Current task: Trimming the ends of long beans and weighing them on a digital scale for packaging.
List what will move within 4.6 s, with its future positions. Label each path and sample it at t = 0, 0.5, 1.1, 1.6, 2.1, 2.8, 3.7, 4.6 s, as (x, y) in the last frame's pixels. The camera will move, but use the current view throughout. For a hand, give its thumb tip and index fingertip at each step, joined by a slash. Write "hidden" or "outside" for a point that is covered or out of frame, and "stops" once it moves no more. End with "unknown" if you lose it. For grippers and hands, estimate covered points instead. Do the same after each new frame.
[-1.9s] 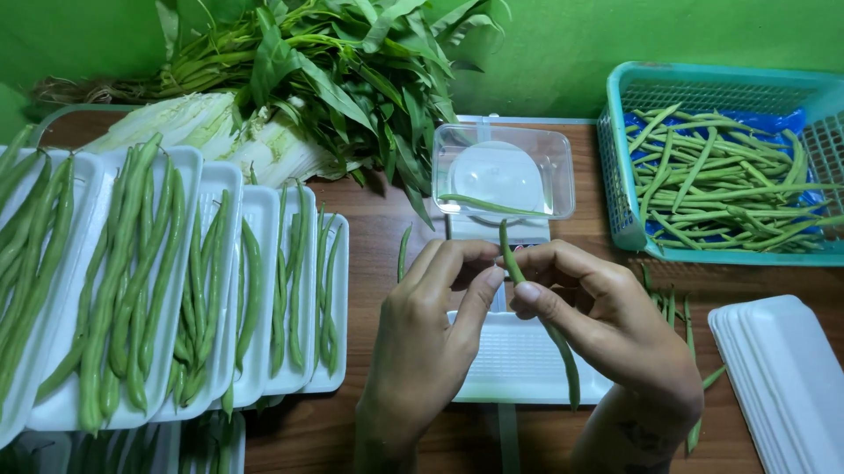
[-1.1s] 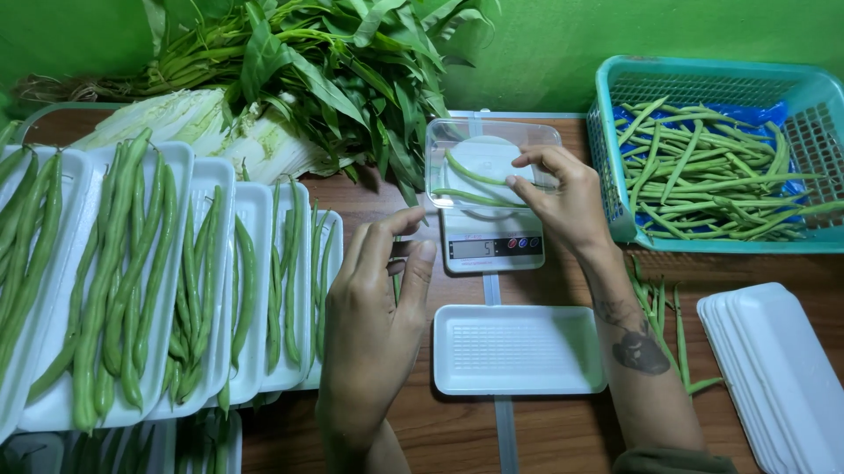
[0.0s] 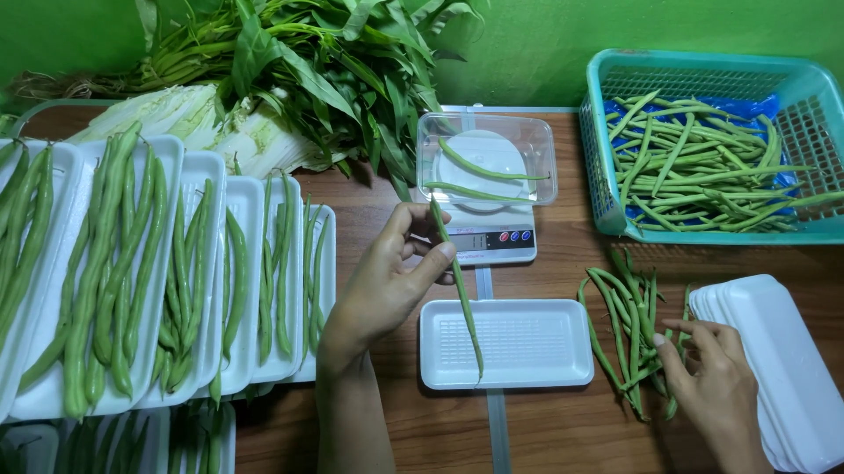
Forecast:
slender green bean: (460, 283) (452, 262) (451, 221) (497, 173) stops
bunch of green beans: (725, 174) (725, 174) (725, 174) (725, 174) (737, 182) (731, 175) (754, 138) (719, 165)
left hand: (454, 245)/(452, 228) (435, 234)/(426, 208) (409, 232)/(370, 178) (396, 237)/(353, 178) (408, 239)/(380, 186) (417, 242)/(404, 197) (419, 245)/(414, 206) (425, 251)/(422, 213)
right hand: (659, 344)/(669, 326) (498, 340)/(493, 314) (516, 241)/(514, 229) (676, 170)/(658, 133) (701, 201)/(723, 132) (685, 201)/(695, 127) (780, 168)/(792, 103) (721, 182)/(735, 142)

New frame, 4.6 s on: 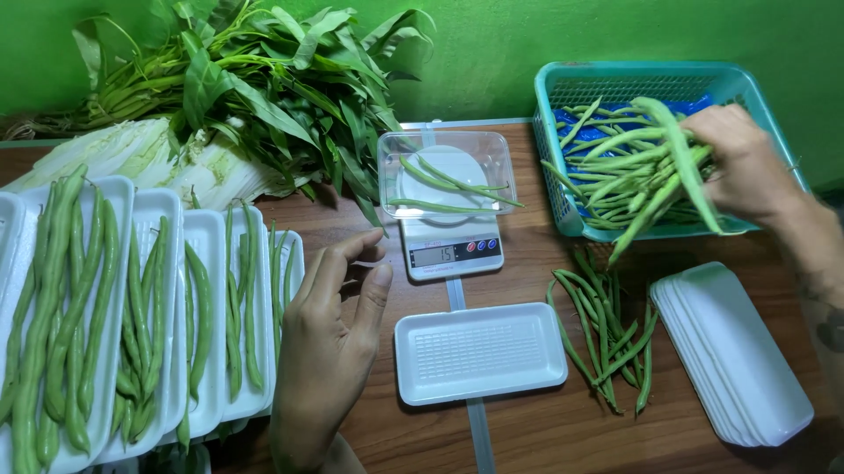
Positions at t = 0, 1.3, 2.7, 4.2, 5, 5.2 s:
bunch of green beans: (659, 165) (606, 189) stops
long green bean: hidden (521, 254) (481, 257) (508, 207) (481, 170) (462, 159)
left hand: (383, 272)/(379, 234) (520, 249)/(537, 248) (486, 251)/(499, 256) (470, 252)/(475, 243) (409, 225)/(381, 172) (386, 224)/(366, 176)
right hand: (665, 180)/(672, 142) (532, 315)/(538, 306) (510, 217)/(532, 154) (550, 233)/(547, 217) (548, 202)/(543, 190) (511, 181)/(511, 171)

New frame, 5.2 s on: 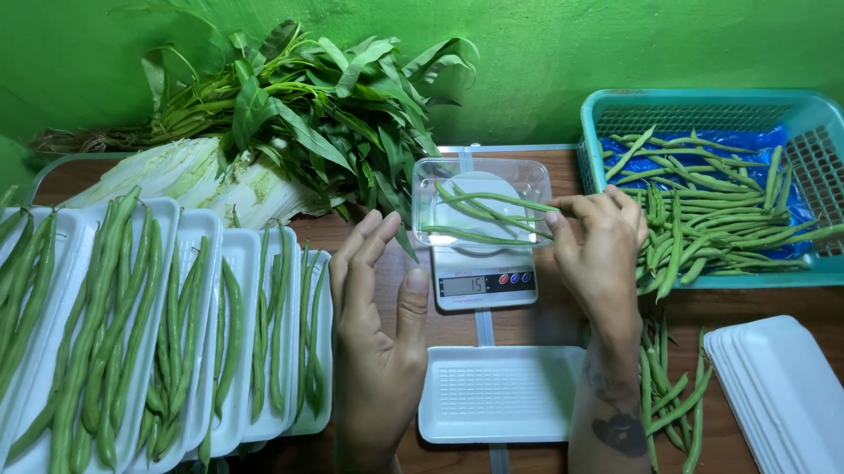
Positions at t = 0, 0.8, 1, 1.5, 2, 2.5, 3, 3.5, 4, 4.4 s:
long green bean: (498, 199) (476, 218) (476, 218) (476, 218) (476, 218) (476, 218) (476, 218) (476, 218) hidden hidden
white digital scale: (484, 257) (485, 257) (481, 255) (470, 250) (468, 250) (460, 262) stops
clear plastic container: (483, 203) (484, 202) (481, 199) (472, 195) (472, 194) (460, 207) stops
long green bean: hidden hidden hidden hidden hidden hidden hidden (698, 229) (532, 269) (523, 261)
left hand: (413, 272)/(396, 219) (392, 274)/(377, 225) (392, 274)/(374, 225) (394, 276)/(379, 227) (374, 282)/(358, 231) (377, 281)/(358, 233) (361, 273)/(347, 227) (382, 268)/(377, 227) (509, 304)/(521, 283) (516, 293)/(522, 295)
right hand: (551, 217)/(551, 207) (517, 293)/(520, 286) (512, 290)/(515, 283) (436, 306)/(492, 268) (414, 291)/(485, 261) (418, 310)/(485, 265) (542, 291)/(543, 271) (714, 236)/(713, 191) (538, 262)/(520, 256) (520, 263)/(505, 261)

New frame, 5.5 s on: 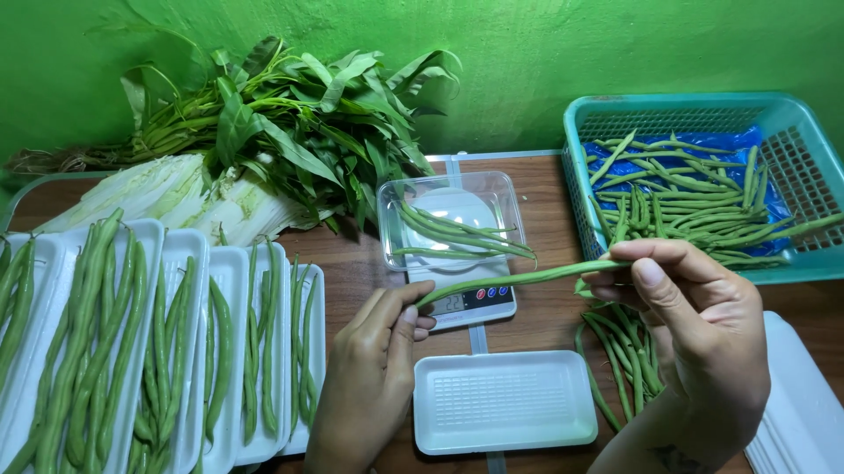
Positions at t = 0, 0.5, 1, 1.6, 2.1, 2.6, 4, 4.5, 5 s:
long green bean: (517, 279) (491, 302) (549, 290) (460, 226) (466, 230) stops
thin green bean: hidden hidden hidden hidden hidden hidden (526, 290) (481, 293) (455, 226)
left hand: (410, 311)/(434, 285) (506, 313)/(507, 326) (487, 338)/(500, 325) (362, 269)/(314, 218) (346, 280)/(329, 231) (373, 284)/(355, 231) (458, 303)/(454, 264) (451, 304)/(414, 243) (403, 290)/(373, 237)
right hand: (639, 269)/(621, 252) (511, 287)/(506, 285) (631, 239)/(625, 240) (544, 244)/(540, 238) (628, 232)/(617, 198) (644, 249)/(632, 235) (610, 271)/(623, 236) (524, 315)/(516, 313) (642, 233)/(630, 199)

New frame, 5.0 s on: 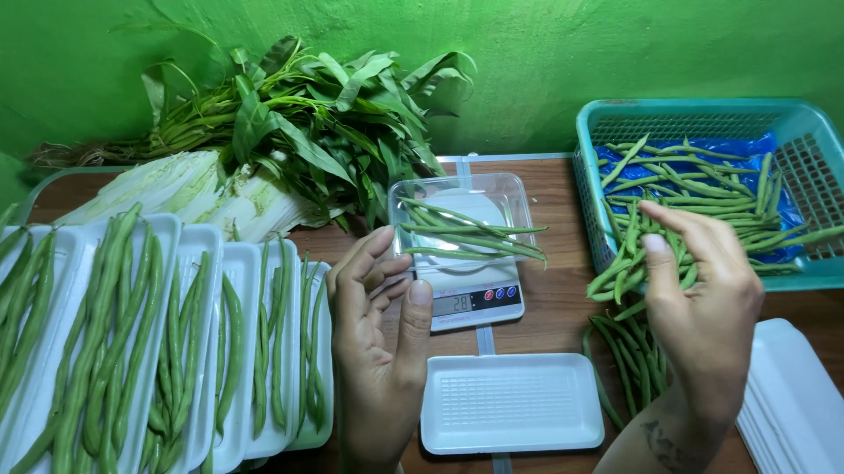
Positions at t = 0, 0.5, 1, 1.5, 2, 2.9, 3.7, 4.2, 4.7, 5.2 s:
long green bean: hidden (617, 226) (726, 248) (558, 287) (654, 291) (652, 299) (501, 220) (475, 226) stops
left hand: (417, 289)/(389, 236) (433, 293)/(411, 241) (459, 296)/(452, 249) (539, 316)/(546, 312) (517, 339)/(532, 309) (525, 338)/(539, 310) (428, 285)/(397, 233) (424, 287)/(407, 240) (431, 291)/(416, 245) (431, 292)/(416, 244)
right hand: (656, 238)/(645, 203) (602, 227)/(609, 211) (835, 236)/(842, 224) (554, 284)/(550, 281) (753, 243)/(759, 231) (742, 255)/(753, 262) (571, 232)/(565, 226) (689, 227)/(697, 204) (737, 240)/(744, 228) (645, 248)/(655, 223)

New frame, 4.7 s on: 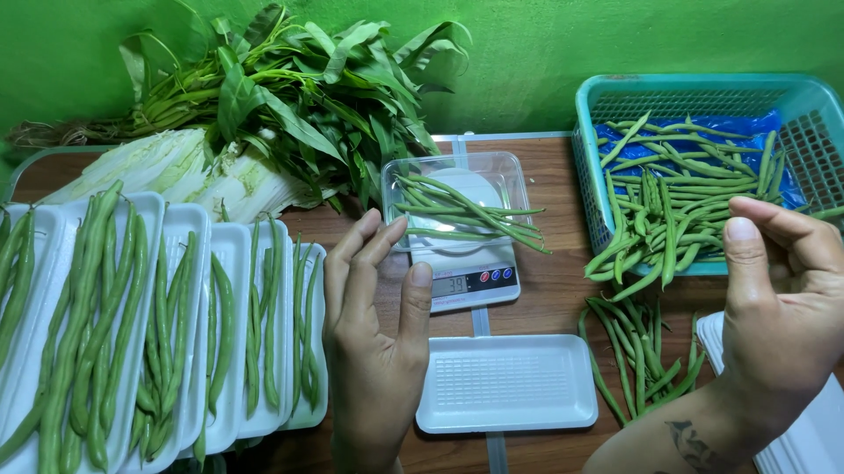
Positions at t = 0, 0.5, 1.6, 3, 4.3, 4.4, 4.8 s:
green bean: hidden hidden (623, 222) (506, 281) (460, 220) stops
left hand: (418, 269)/(404, 223) (419, 271)/(404, 222) (410, 277)/(398, 228) (511, 308)/(517, 287) (416, 275)/(414, 236) (409, 275)/(418, 239) (447, 294)/(450, 267)
right hand: (736, 217)/(744, 204) (642, 227)/(653, 201) (627, 234)/(631, 224) (521, 295)/(501, 253) (559, 210)/(561, 174) (635, 205)/(638, 177) (715, 217)/(732, 209)

